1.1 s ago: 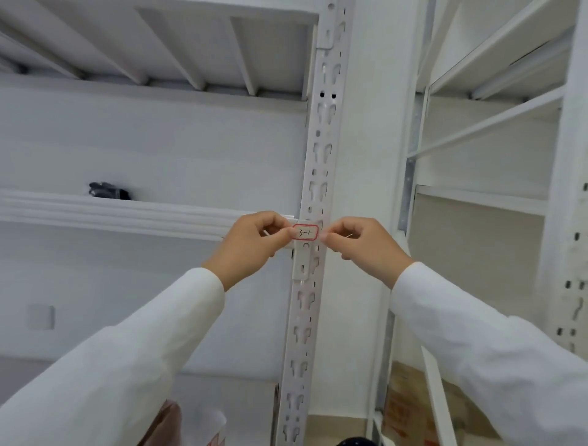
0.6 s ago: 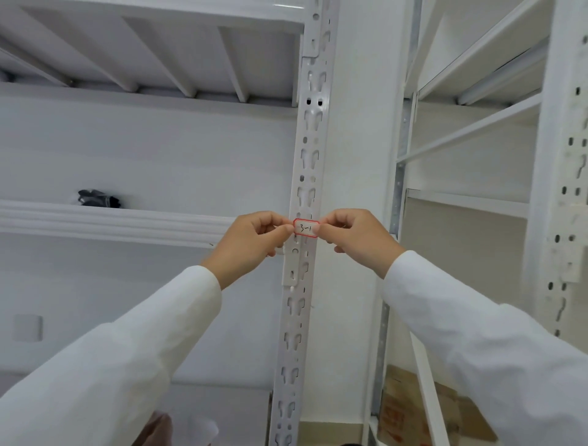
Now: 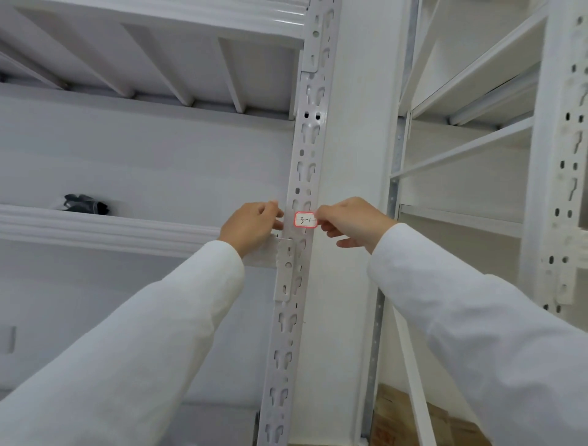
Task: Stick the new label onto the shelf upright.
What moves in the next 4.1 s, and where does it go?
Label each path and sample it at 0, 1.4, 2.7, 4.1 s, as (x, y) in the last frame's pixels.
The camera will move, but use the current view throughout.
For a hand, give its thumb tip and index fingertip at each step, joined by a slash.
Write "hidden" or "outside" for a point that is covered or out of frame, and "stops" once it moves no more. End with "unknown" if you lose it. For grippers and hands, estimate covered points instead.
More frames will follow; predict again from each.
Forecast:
white label with red border marked 3-1: (306, 220) (297, 228) stops
left hand: (276, 201)/(288, 218) (280, 217)/(287, 232) (289, 217)/(289, 225) (275, 208)/(290, 224)
right hand: (318, 216)/(316, 224) (309, 228)/(308, 234) (310, 226)/(308, 236) (305, 227)/(306, 235)

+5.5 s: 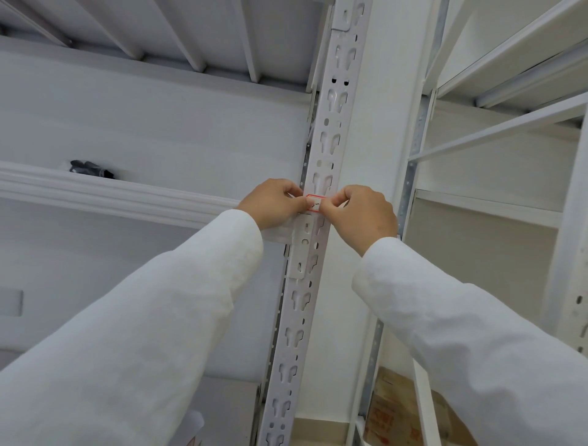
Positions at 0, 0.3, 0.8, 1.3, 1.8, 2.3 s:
right hand: (316, 194)/(328, 206) (320, 189)/(330, 202) (323, 192)/(314, 203) (315, 212)/(310, 201) (321, 202)/(311, 206) (319, 204)/(315, 206)

